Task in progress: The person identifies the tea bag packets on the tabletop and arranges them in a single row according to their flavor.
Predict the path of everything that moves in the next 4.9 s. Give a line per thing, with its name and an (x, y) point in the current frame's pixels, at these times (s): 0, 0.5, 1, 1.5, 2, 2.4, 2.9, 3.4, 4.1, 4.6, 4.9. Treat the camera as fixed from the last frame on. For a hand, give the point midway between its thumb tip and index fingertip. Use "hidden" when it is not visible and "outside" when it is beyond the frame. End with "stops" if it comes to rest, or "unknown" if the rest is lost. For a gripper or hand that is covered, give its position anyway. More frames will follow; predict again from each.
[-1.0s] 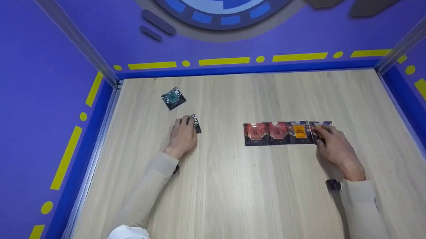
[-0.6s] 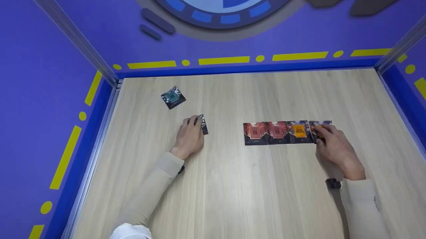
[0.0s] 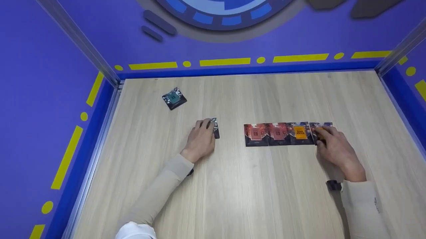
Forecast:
teal and black tea bag packet: (208, 129) (215, 130) (223, 132) (230, 133) (233, 135) stops
left hand: (216, 129) (223, 131) (231, 133) (238, 135) (241, 136) (241, 136) (238, 131) (213, 107) (184, 96) stops

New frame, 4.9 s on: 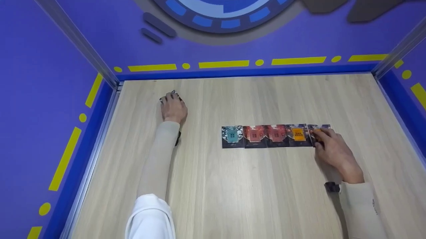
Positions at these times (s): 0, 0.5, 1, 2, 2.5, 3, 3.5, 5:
teal and black tea bag packet: (171, 102) (174, 105) (176, 110) (183, 122) (190, 127) (198, 130) (204, 134) (210, 137)
left hand: (181, 100) (183, 104) (185, 110) (192, 123) (200, 129) (207, 132) (214, 136) (221, 139)

